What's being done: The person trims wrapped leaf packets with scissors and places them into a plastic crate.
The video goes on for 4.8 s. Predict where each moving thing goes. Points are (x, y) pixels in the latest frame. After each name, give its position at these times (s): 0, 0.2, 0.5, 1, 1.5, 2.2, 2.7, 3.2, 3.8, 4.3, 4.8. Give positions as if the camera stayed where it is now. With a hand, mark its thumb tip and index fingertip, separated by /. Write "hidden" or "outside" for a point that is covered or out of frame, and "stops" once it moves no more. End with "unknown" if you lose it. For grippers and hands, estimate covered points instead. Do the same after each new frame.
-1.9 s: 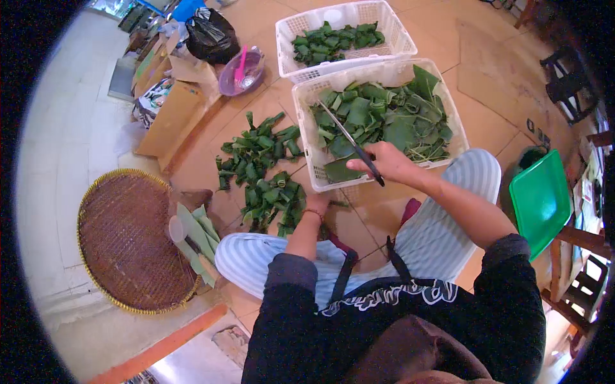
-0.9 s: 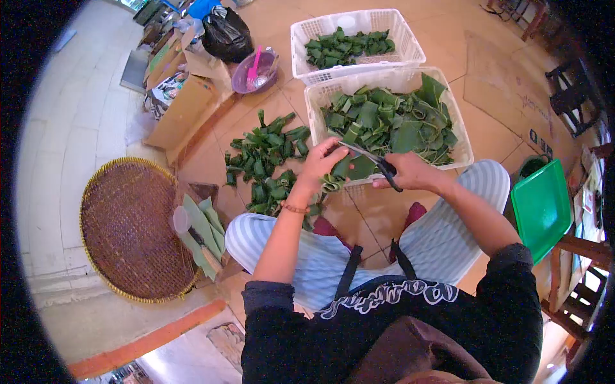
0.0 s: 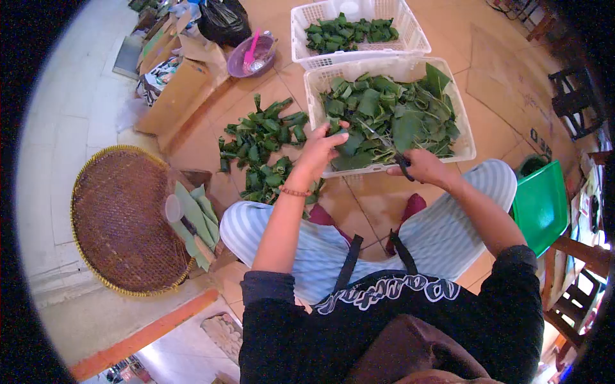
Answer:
black-handled scissors: (392, 150) (385, 164) (377, 152) (385, 146) (386, 132) (364, 136) (375, 131) (384, 153) (378, 158) (384, 160) (380, 162)
wrapped green leaf packet: (344, 138) (327, 126) (338, 127) (343, 132) hidden hidden hidden hidden hidden hidden hidden
wrapped green leaf packet: hidden hidden hidden hidden hidden (299, 176) (264, 108) (336, 141) (347, 161) (349, 164) (328, 127)
left hand: (347, 133)/(346, 127) (336, 125)/(324, 115) (349, 132)/(332, 119) (353, 135)/(334, 122) (291, 56)/(294, 52) (299, 165)/(305, 163) (236, 95)/(253, 94) (336, 126)/(341, 126) (358, 145)/(360, 146) (357, 152)/(358, 148) (328, 121)/(321, 122)
right hand: (391, 172)/(412, 171) (384, 182)/(404, 181) (374, 168)/(387, 176) (377, 159)/(396, 167) (379, 146)/(394, 158) (359, 154)/(379, 156) (366, 148)/(384, 152) (382, 176)/(398, 172) (379, 183)/(396, 173) (386, 182)/(407, 177) (376, 177)/(393, 185)

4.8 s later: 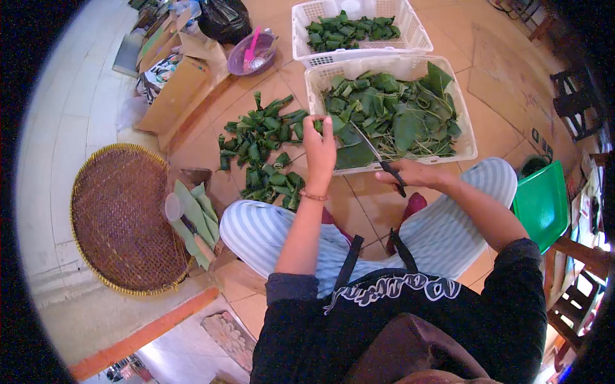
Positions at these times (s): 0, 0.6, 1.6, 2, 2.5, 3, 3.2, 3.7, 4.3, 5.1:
black-handled scissors: (381, 161) (384, 149) (397, 124) (381, 133) (365, 137) (373, 130) (378, 130) (386, 159) (382, 160) (387, 164)
wrapped green leaf packet: (330, 126) (347, 132) hidden hidden hidden hidden hidden hidden hidden hidden
wrapped green leaf packet: hidden hidden hidden hidden hidden (283, 135) (286, 115) (342, 157) (352, 169) (326, 134)
left hand: (329, 119)/(322, 120) (349, 126)/(340, 122) (296, 43)/(315, 45) (272, 147)/(276, 143) (299, 163)/(302, 159) (280, 132)/(276, 125) (271, 103)/(272, 105) (343, 135)/(348, 140) (360, 153)/(362, 153) (335, 134)/(319, 128)
right hand: (377, 177)/(395, 185) (378, 162)/(396, 170) (389, 136)/(404, 150) (375, 150)/(394, 157) (359, 155)/(380, 156) (370, 150)/(389, 151) (372, 149)/(391, 151) (385, 183)/(400, 174) (384, 184)/(403, 173) (382, 179)/(398, 185)

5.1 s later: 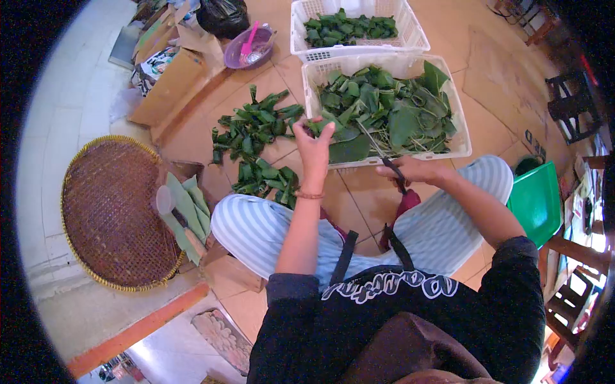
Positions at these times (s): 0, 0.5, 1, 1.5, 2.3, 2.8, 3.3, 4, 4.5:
black-handled scissors: (383, 157) (378, 152) (383, 144) (389, 121) (360, 125) (369, 139) (376, 147) stops
wrapped green leaf packet: (323, 126) (332, 127) (341, 131) hidden hidden hidden hidden hidden hidden
wrapped green leaf packet: hidden hidden hidden hidden (283, 168) (291, 127) (342, 135) stops
left hand: (332, 125)/(316, 120) (344, 129)/(325, 118) (352, 132)/(336, 121) (283, 29)/(282, 24) (299, 168)/(293, 170) (300, 132)/(285, 138) (346, 147)/(337, 141) (347, 147)/(329, 128) (347, 147)/(331, 124)
right hand: (378, 172)/(394, 179) (371, 168)/(377, 169) (376, 159)/(391, 163) (382, 134)/(399, 148) (354, 144)/(375, 149) (366, 159)/(383, 160) (373, 165)/(375, 163) (375, 163)/(390, 167) (375, 162)/(388, 165)

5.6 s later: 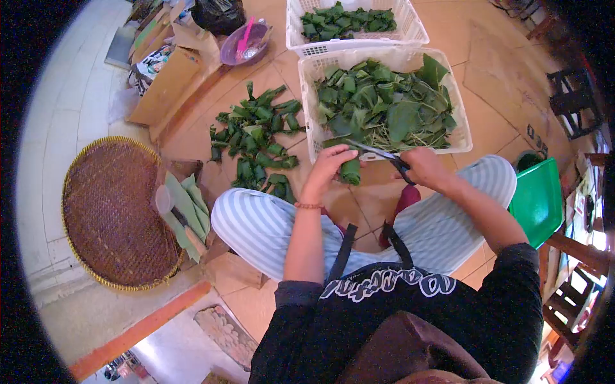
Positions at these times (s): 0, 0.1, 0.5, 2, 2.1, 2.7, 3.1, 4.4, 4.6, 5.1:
black-handled scissors: (386, 156) (389, 154) (396, 132) (376, 131) (376, 136) (379, 148) (385, 144) (381, 137) (386, 130) (393, 118)
wrapped green leaf packet: hidden hidden hidden (324, 126) (333, 133) (345, 157) (340, 153) (334, 123) (340, 123) (353, 125)
left hand: (354, 151)/(355, 153) (353, 150)/(354, 153) (279, 39)/(294, 40) (319, 105)/(324, 107) (331, 110)/(336, 113) (355, 138)/(357, 140) (348, 133)/(349, 132) (348, 120)/(329, 114) (339, 118)/(328, 113) (351, 120)/(349, 113)
right hand: (393, 178)/(406, 166) (395, 175)/(409, 164) (398, 152)/(415, 146) (377, 159)/(393, 151) (380, 166)/(394, 157) (382, 173)/(399, 163) (387, 165)/(406, 161) (375, 152)/(393, 160) (378, 144)/(396, 154) (385, 134)/(401, 146)

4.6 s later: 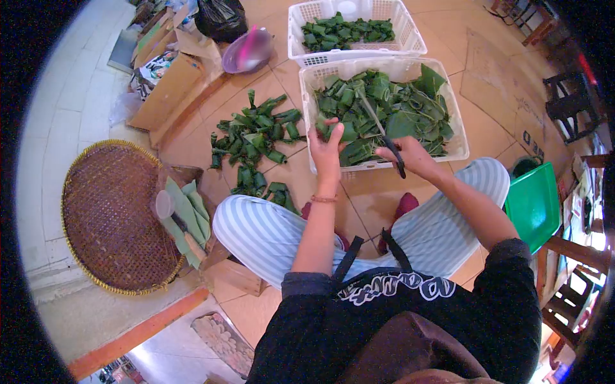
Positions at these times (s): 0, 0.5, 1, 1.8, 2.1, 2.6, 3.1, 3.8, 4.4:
black-handled scissors: (385, 138) (392, 127) (382, 143) (385, 152) (385, 155) (406, 164) (409, 167) (404, 165) (410, 115)
wrapped green leaf packet: (341, 132) (353, 134) (353, 154) (352, 167) (350, 169) (377, 172) (382, 176) (376, 172) (319, 39)
left hand: (341, 126)/(330, 121) (352, 129)/(350, 122) (355, 133)/(354, 130) (360, 148)/(361, 146) (360, 153)/(352, 146) (388, 159)/(390, 159) (395, 164)/(395, 164) (389, 161)/(388, 158) (316, 30)/(312, 31)
right hand: (378, 153)/(395, 162) (385, 142)/(400, 154) (384, 173)/(403, 157) (389, 178)/(407, 163) (399, 179)/(406, 168) (408, 187)/(423, 177) (410, 194)/(426, 183) (407, 188)/(420, 175) (404, 135)/(426, 135)

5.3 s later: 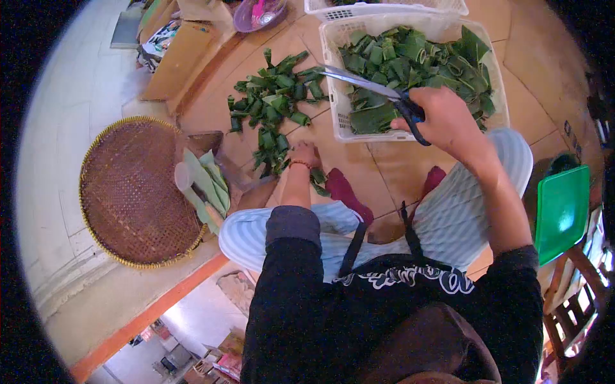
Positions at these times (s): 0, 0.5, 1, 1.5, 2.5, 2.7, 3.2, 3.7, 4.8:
black-handled scissors: (389, 94) (390, 95) (401, 124) (409, 140) (418, 146) (425, 142) (408, 132) (417, 131) (391, 109)
wrapped green leaf packet: hidden (306, 140) (319, 123) (375, 158) (377, 156) (368, 128) (365, 113) (372, 115) hidden
left hand: (317, 158)/(311, 147) (296, 139)/(295, 129) (315, 105)/(322, 102) (386, 135)/(386, 132) (383, 134)/(386, 135) (370, 119)/(367, 110) (377, 118)/(358, 99) (382, 122)/(365, 103) (313, 150)/(316, 147)
right hand: (397, 123)/(423, 111) (396, 123)/(420, 111) (401, 155)/(423, 143) (410, 177)/(432, 157) (417, 172)/(438, 164) (418, 163)/(439, 163) (402, 158)/(408, 158) (409, 150)/(431, 155) (384, 134)/(407, 135)

